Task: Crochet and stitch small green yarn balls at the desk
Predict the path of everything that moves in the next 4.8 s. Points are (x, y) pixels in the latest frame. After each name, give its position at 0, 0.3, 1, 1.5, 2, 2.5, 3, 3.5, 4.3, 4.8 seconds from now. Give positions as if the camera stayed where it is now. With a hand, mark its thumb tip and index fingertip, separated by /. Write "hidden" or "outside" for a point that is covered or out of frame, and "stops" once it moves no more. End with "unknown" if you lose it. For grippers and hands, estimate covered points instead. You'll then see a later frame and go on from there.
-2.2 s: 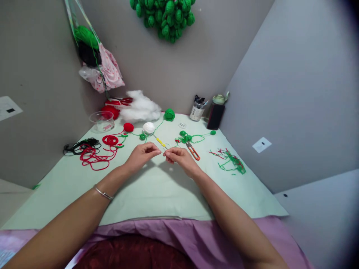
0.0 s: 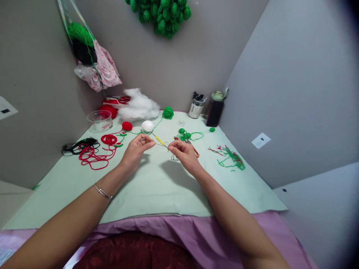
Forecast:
black yarn strand: (167, 148) (168, 150) (164, 152) (167, 156) (167, 148) (168, 153) (161, 150) (169, 157) (163, 148) (172, 141)
left hand: (158, 144)/(153, 142) (165, 152)/(163, 155) (165, 154)/(166, 155) (165, 154)/(160, 155) (153, 141)/(148, 140) (166, 153)/(163, 156) (157, 142)/(157, 145) (166, 156)/(163, 158) (154, 140)/(147, 141) (117, 122)/(111, 121)
right hand: (168, 147)/(169, 151) (172, 143)/(173, 147) (164, 153)/(162, 155) (166, 150)/(166, 153) (170, 147)/(170, 151) (169, 147)/(170, 151) (164, 155)/(162, 156) (168, 149)/(167, 153) (167, 151)/(166, 155) (216, 124)/(214, 125)

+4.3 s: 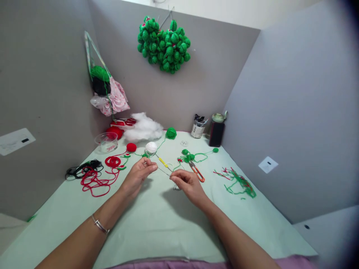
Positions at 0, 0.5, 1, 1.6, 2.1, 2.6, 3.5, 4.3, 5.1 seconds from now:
black yarn strand: (167, 174) (176, 167) (184, 179) (180, 176) (181, 179) (183, 184) (174, 182) (170, 182) (169, 182)
small crocheted watermelon slice: (179, 160) (179, 160) (179, 160) (179, 160) (179, 160) (179, 160) (179, 160) (179, 158) (178, 152)
left hand: (158, 166)/(151, 165) (123, 147)/(118, 145) (142, 162)/(138, 164) (156, 174)/(154, 179) (163, 179)/(161, 182) (163, 183)/(162, 186) (179, 162)/(179, 162) (180, 162)/(181, 161) (182, 154)/(180, 153)
right hand: (171, 177)/(170, 181) (220, 150)/(217, 151) (204, 162)/(202, 156) (212, 136)/(226, 131) (212, 137)/(225, 131) (187, 167)/(186, 169) (179, 204)/(176, 204) (177, 199)/(175, 197) (178, 194)/(178, 194)

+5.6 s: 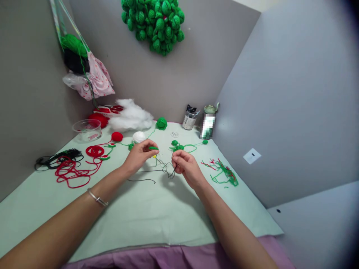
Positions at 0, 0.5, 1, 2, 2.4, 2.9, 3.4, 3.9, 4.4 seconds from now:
black yarn strand: (167, 171) (161, 175) (166, 177) (166, 178) (167, 179) (163, 177) (161, 177) (161, 179) (162, 175)
metal yarn needle: hidden hidden hidden hidden hidden (172, 152) (166, 158) (160, 164) hidden
small crocheted watermelon slice: (154, 149) (156, 161) (156, 166) (158, 167) (160, 175) (153, 153) (156, 158) (155, 161) (150, 156)
left hand: (161, 151)/(156, 149) (161, 161)/(158, 161) (158, 162)/(161, 156) (157, 167)/(161, 159) (160, 176)/(164, 171) (150, 156)/(153, 149) (155, 158)/(156, 153) (157, 159)/(155, 156) (154, 154)/(152, 150)
right hand: (172, 157)/(173, 159) (162, 170)/(163, 173) (173, 157)/(175, 158) (172, 156)/(173, 158) (171, 158)/(172, 159) (176, 153)/(177, 155) (168, 161)/(168, 163) (163, 168)/(162, 171) (176, 154)/(176, 156)

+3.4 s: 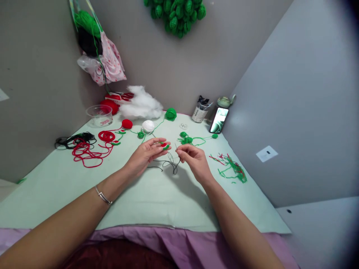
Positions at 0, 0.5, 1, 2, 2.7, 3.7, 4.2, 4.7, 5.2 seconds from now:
black yarn strand: (170, 165) (170, 167) (170, 164) (176, 157) (170, 166) (168, 165) (169, 166) (170, 168) (172, 166)
metal yarn needle: (176, 147) (169, 153) hidden hidden hidden hidden hidden hidden hidden
small crocheted watermelon slice: (166, 146) (165, 150) (160, 144) hidden (148, 136) stops
small green crocheted ball: (183, 134) (183, 134) (183, 134) (176, 115) (166, 145) (167, 150) (168, 149) (170, 154) (171, 152)
left hand: (165, 146)/(166, 141) (167, 148)/(165, 145) (163, 143)/(162, 139) (183, 119)/(182, 121) (164, 143)/(164, 144) (157, 137)/(158, 133) (169, 147)/(171, 146) (172, 155)/(171, 150) (172, 154)/(170, 149)
right hand: (178, 150)/(177, 153) (172, 157)/(171, 160) (186, 145)/(185, 147) (194, 142)/(191, 143) (170, 155)/(170, 159) (170, 155)/(172, 159) (173, 155)/(172, 157) (174, 156)/(176, 158) (180, 158)/(177, 157)

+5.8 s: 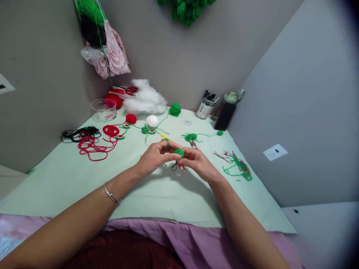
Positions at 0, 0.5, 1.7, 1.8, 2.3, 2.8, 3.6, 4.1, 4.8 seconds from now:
black yarn strand: (174, 167) (175, 166) (172, 166) (172, 167) (184, 147) (192, 150) (185, 136) (191, 133) (190, 138)
small green crocheted ball: (178, 153) (180, 154) (172, 160) (171, 159) (173, 155) (164, 156) (162, 149) (165, 150) (168, 155)
left hand: (182, 156)/(180, 151) (181, 159)/(180, 151) (175, 162)/(174, 158) (175, 162)/(174, 158) (177, 158)/(177, 156) (168, 151)/(172, 152) (165, 141)/(168, 145) (166, 144)/(171, 145) (172, 160)/(169, 153)
right hand: (177, 160)/(178, 161) (180, 160)/(180, 157) (178, 158)/(175, 158) (176, 159)/(174, 159) (198, 134)/(199, 136) (215, 126)/(219, 128) (195, 132)/(194, 135) (205, 130)/(205, 127) (207, 130)/(208, 126)

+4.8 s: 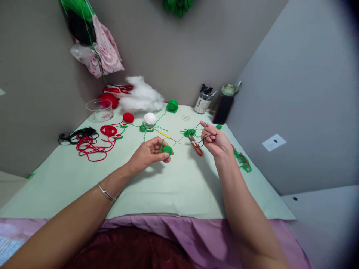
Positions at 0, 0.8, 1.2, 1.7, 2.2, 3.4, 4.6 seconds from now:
black yarn strand: (188, 134) (169, 172) (172, 159) (171, 161) stops
small green crocheted ball: (167, 151) (159, 138) (159, 138) (159, 137) (160, 138) (162, 141) (162, 142)
left hand: (171, 156)/(167, 150) (162, 143)/(158, 134) (164, 142)/(158, 135) (163, 142)/(158, 135) (164, 142)/(158, 136) (165, 143)/(157, 141) (167, 147)/(161, 141)
right hand: (205, 124)/(206, 121) (206, 139)/(196, 141) (179, 141)/(174, 143) (171, 146)/(169, 150) (169, 147)/(167, 150) (169, 145)/(168, 148) (167, 147)/(169, 146)

